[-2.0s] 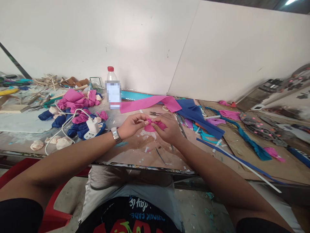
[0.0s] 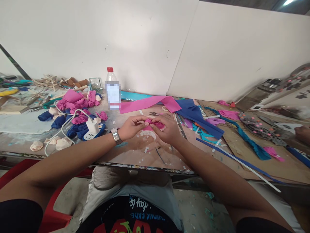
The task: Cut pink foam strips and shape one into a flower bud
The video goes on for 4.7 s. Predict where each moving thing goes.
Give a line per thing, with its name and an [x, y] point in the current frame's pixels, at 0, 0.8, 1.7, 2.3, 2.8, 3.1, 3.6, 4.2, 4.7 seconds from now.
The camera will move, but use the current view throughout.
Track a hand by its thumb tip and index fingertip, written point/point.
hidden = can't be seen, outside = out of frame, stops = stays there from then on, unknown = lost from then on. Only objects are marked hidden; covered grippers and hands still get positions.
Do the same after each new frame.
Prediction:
right hand: [151, 124]/[152, 124] [151, 123]/[151, 120] [152, 124]/[146, 121] [152, 123]/[153, 123] stops

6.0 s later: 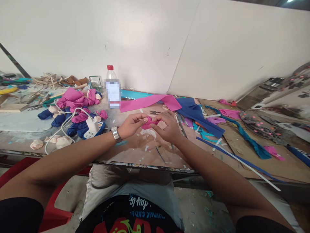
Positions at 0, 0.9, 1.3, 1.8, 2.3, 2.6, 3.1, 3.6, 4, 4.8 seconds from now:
pink foam flower bud: [150, 122] [150, 123] [150, 124] [153, 117] [155, 115] [154, 116] [154, 116] [152, 117] [152, 117] [150, 121]
left hand: [150, 119]/[151, 121] [151, 121]/[152, 118] [151, 122]/[150, 115] [146, 115]/[144, 119] [147, 116]/[144, 119] [149, 118]/[146, 119] [147, 116]/[144, 117] [146, 116]/[143, 117] [145, 117]/[143, 117] [150, 123]/[150, 116]
right hand: [150, 124]/[154, 123] [151, 123]/[154, 123] [150, 125]/[147, 120] [155, 119]/[154, 114] [158, 117]/[157, 112] [156, 118]/[156, 113] [156, 118]/[156, 113] [155, 119]/[154, 115] [155, 119]/[154, 115] [150, 124]/[149, 116]

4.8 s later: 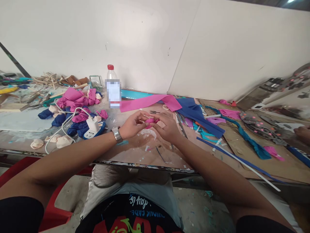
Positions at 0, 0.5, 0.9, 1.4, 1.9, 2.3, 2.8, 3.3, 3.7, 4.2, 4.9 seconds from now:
pink foam flower bud: [151, 121] [149, 124] [150, 125] [150, 127] [150, 128] [151, 127] [151, 125] [151, 124] [152, 122] stops
left hand: [151, 123]/[150, 116] [151, 121]/[151, 117] [152, 124]/[152, 120] [152, 123]/[152, 121] [151, 123]/[152, 122] [151, 124]/[152, 123] [150, 122]/[152, 113] [151, 125]/[154, 113] [150, 124]/[156, 111] [150, 123]/[152, 116] [150, 120]/[152, 117]
right hand: [150, 123]/[149, 116] [148, 125]/[151, 119] [150, 123]/[152, 118] [151, 124]/[151, 117] [151, 124]/[151, 118] [150, 124]/[152, 117] [150, 123]/[153, 116] [150, 123]/[152, 119] [149, 124]/[152, 120] [150, 123]/[154, 120] [155, 119]/[154, 120]

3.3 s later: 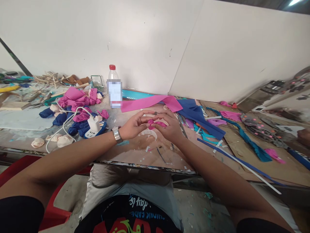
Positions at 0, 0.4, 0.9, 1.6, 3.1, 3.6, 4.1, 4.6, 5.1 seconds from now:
left hand: [152, 125]/[155, 113] [152, 125]/[158, 112] [152, 123]/[154, 117] [151, 121]/[153, 118] [150, 122]/[157, 116] [152, 121]/[154, 119] [152, 120]/[153, 122] [151, 121]/[152, 122] [152, 121]/[154, 119]
right hand: [151, 124]/[153, 120] [150, 125]/[153, 120] [151, 123]/[155, 120] [156, 120]/[155, 121] [152, 123]/[153, 122] stops

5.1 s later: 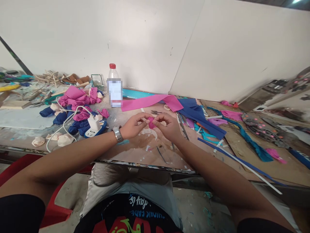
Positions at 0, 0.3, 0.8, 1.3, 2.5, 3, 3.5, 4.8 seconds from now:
left hand: [152, 121]/[155, 118] [151, 121]/[157, 118] [152, 120]/[154, 116] [151, 118]/[153, 116] [149, 125]/[157, 125] [150, 123]/[155, 120] [150, 122]/[154, 119] [152, 122]/[151, 116]
right hand: [152, 120]/[155, 122] [151, 121]/[156, 121] [153, 119]/[155, 122] [152, 122]/[156, 126] [148, 125]/[148, 124] [149, 124]/[150, 125] [150, 124]/[151, 120] [152, 122]/[152, 118]

